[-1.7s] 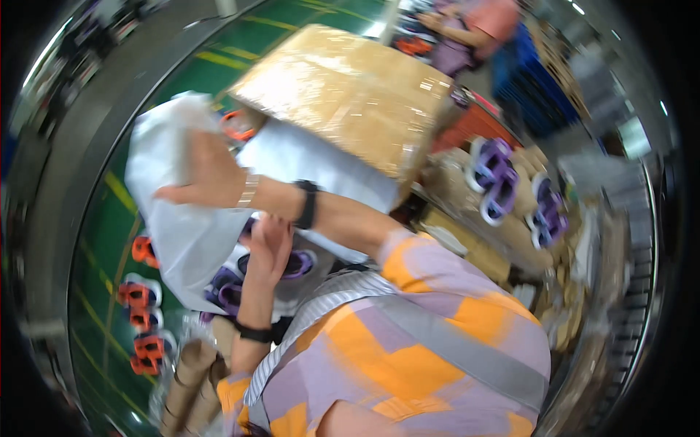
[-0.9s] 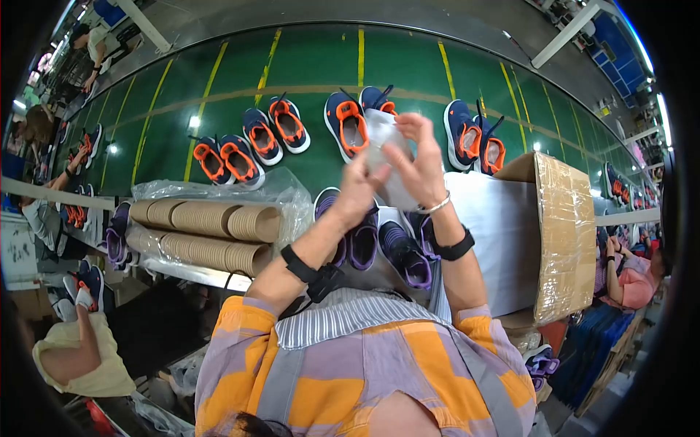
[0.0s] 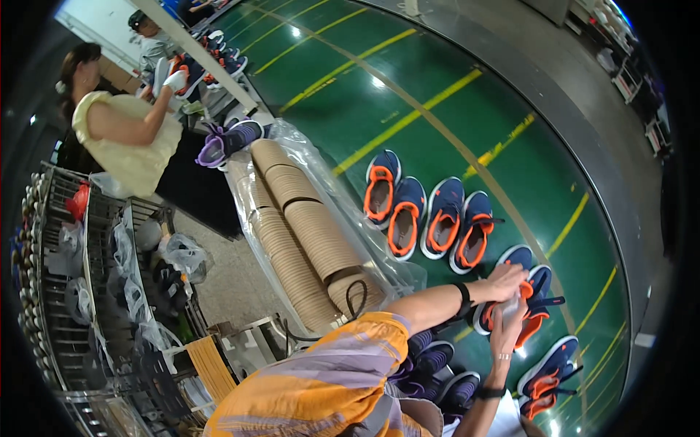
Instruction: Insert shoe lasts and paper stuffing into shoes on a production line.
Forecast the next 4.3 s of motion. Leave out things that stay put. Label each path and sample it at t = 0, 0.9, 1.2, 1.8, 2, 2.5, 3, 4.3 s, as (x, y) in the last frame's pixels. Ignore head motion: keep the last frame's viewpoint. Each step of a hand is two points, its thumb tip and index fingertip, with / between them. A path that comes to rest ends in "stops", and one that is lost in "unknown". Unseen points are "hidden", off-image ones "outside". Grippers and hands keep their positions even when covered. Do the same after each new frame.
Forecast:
white tissue paper sheet: (509, 309) (507, 289) (507, 282) (439, 201) (446, 203) stops
white tissue paper sheet: hidden hidden hidden hidden hidden hidden outside (458, 427)
navy and orange sneaker: (503, 286) (510, 290) (508, 274) (438, 202) (448, 207) stops
navy and orange sneaker: (535, 306) (535, 306) (530, 298) (463, 229) (463, 240) stops
brown cardboard shoe insert: hidden hidden hidden hidden hidden (336, 310) (348, 381) (495, 395)
left hand: (516, 291)/(520, 282) (514, 312)/(527, 294) (464, 317)/(483, 292) (308, 316)/(333, 299) (318, 318)/(345, 300) (313, 317)/(342, 295) (319, 385)/(343, 381) (491, 406)/(499, 391)
right hand: (501, 312)/(522, 300) (489, 331)/(515, 313) (477, 310)/(493, 303) (419, 245)/(429, 233) (374, 300)/(382, 302) (345, 320)/(346, 322) (466, 409)/(474, 410) (457, 405)/(456, 405)

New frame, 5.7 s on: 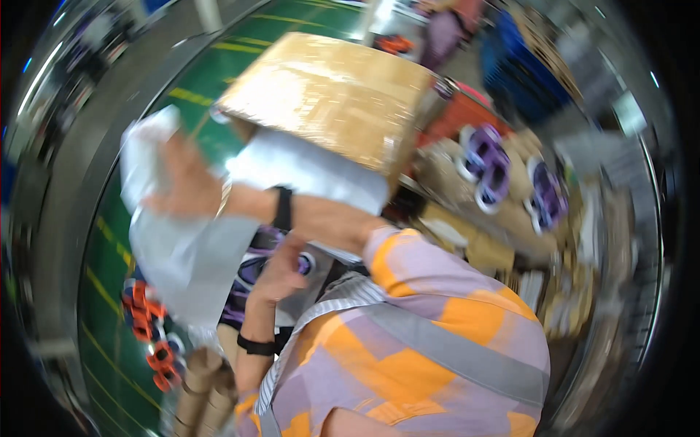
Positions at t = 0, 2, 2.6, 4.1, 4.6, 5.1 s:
white tissue paper sheet: (180, 235) (191, 259) (173, 264) stops
brown cardboard shoe insert: (229, 341) (229, 341) (229, 341) (239, 380) (226, 427) (226, 427)
left hand: (295, 281)/(305, 234) (175, 251)/(171, 248) outside outside outside unknown
right hand: (148, 210)/(145, 142) (196, 264)/(190, 241) (188, 270)/(179, 258) (256, 387)/(235, 375) unknown

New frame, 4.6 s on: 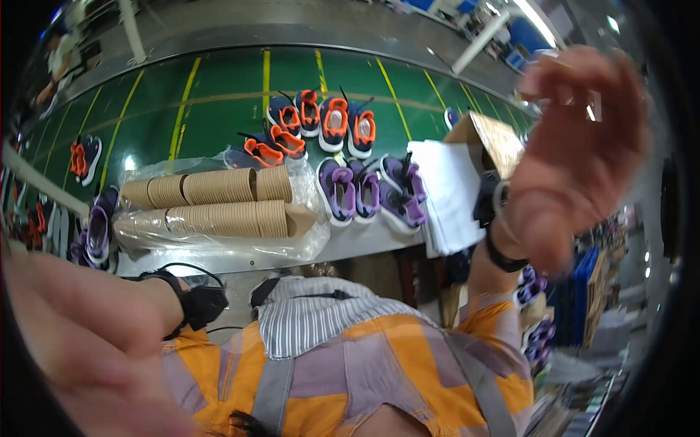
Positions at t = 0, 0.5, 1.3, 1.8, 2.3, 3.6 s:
left hand: (264, 317)/(263, 311) (275, 383)/(283, 401) unknown
right hand: (539, 271)/(591, 43) (572, 389)/(582, 384) (550, 262)/(574, 249) (312, 216)/(314, 185) (263, 250)/(254, 227) (508, 335)/(514, 336)

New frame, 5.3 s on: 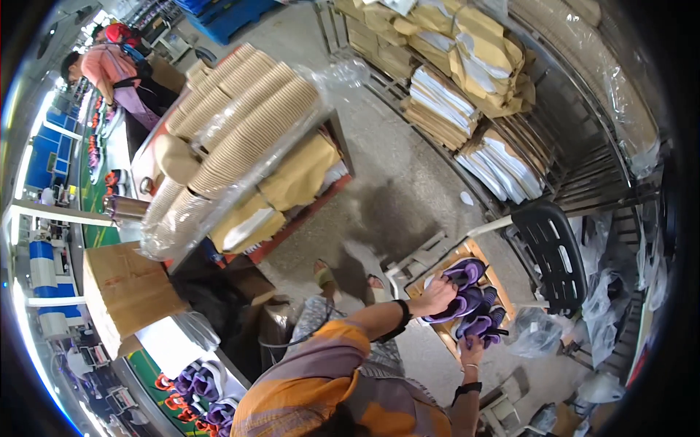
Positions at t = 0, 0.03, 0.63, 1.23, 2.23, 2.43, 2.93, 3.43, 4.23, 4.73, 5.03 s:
pair of purple sneakers: (457, 290) (457, 291) (448, 304) hidden hidden hidden hidden hidden hidden hidden hidden
pair of purple sneakers: (481, 321) (481, 321) (466, 332) hidden hidden hidden hidden hidden hidden hidden hidden
short stack of cardboard shoe inserts: (176, 158) (176, 158) (176, 158) (171, 148) (256, 32) (316, 14) outside outside hidden hidden hidden
brown cardboard shoe insert: hidden hidden hidden hidden hidden hidden hidden hidden hidden (313, 83) (336, 87)
left hand: (447, 298)/(449, 290) (447, 300)/(450, 293) (226, 157)/(182, 164) (201, 161)/(171, 156) (249, 65)/(230, 37) (283, 45)/(272, 14) unknown
right hand: (463, 342)/(471, 341) (461, 343)/(470, 339) (451, 280)/(455, 273) (314, 163)/(311, 156) (276, 42)/(291, 29) (324, 13)/(336, 8) outside outside (372, 14)/(371, 11) (328, 94)/(333, 93) (370, 82)/(364, 87)

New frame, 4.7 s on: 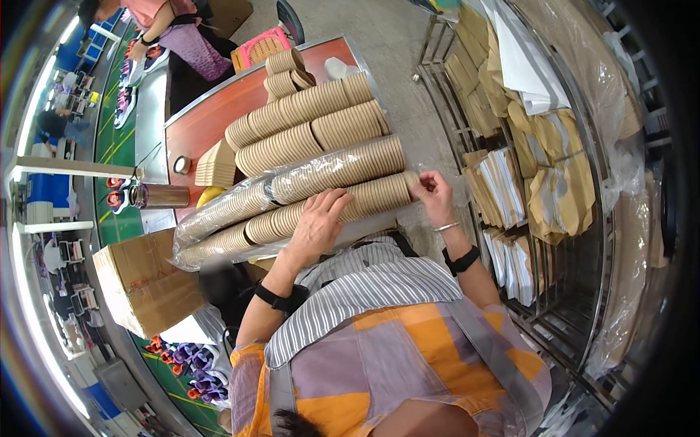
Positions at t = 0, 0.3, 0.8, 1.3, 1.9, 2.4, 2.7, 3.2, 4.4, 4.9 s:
brown cardboard shoe insert: (413, 186) (429, 188) (426, 186) (413, 184) (413, 184) (413, 184) (413, 184) hidden hidden hidden
brown cardboard shoe insert: hidden hidden hidden (369, 123) (391, 115) (400, 109) (381, 117) (370, 122) hidden hidden
left hand: (341, 224)/(351, 196) (337, 225)/(350, 196) (335, 225)/(347, 194) (351, 234)/(370, 214) (404, 293)/(416, 359) (438, 261)/(467, 250) (428, 236)/(478, 248) (352, 238)/(363, 222) (359, 317)/(357, 304) (329, 356)/(321, 344)
right hand: (416, 185)/(421, 181) (458, 182)/(450, 183) (453, 177)/(444, 181) (433, 162)/(438, 160) (406, 123)/(407, 120) (422, 116)/(419, 112) (391, 131)/(392, 127) (408, 116)/(406, 112) (415, 277)/(414, 272) (358, 297)/(353, 295)

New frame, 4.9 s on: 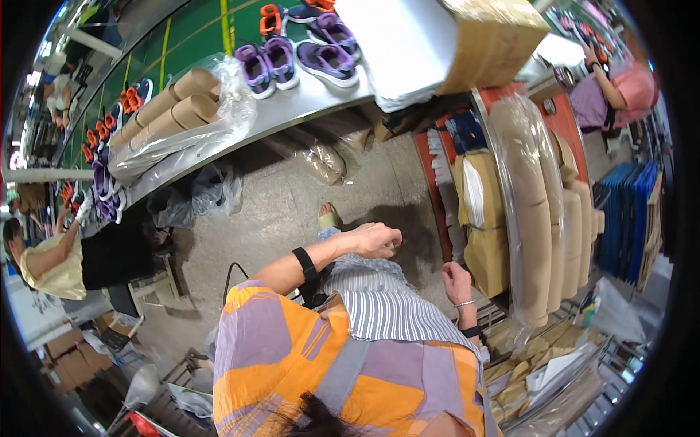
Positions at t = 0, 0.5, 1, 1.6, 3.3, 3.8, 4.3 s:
plastic bag of stacked cardboard inserts: (312, 155) (312, 155) (312, 155) (312, 155) (272, 169) (294, 163) (294, 163)
plastic bag of stacked cardboard inserts: (350, 131) (350, 131) (350, 131) (350, 131) (350, 131) (323, 115) (321, 108)
left hand: (388, 254)/(397, 240) (323, 209)/(324, 201) (341, 206)/(339, 202) (371, 217)/(367, 215) (284, 199)/(268, 210) (346, 175)/(338, 174) (345, 195)/(340, 192)
right hand: (445, 273)/(447, 268) (391, 210)/(387, 204) (379, 169)/(375, 167) (355, 175)/(343, 165) (257, 143)/(264, 151) (364, 130)/(370, 124) (371, 135)/(381, 138)

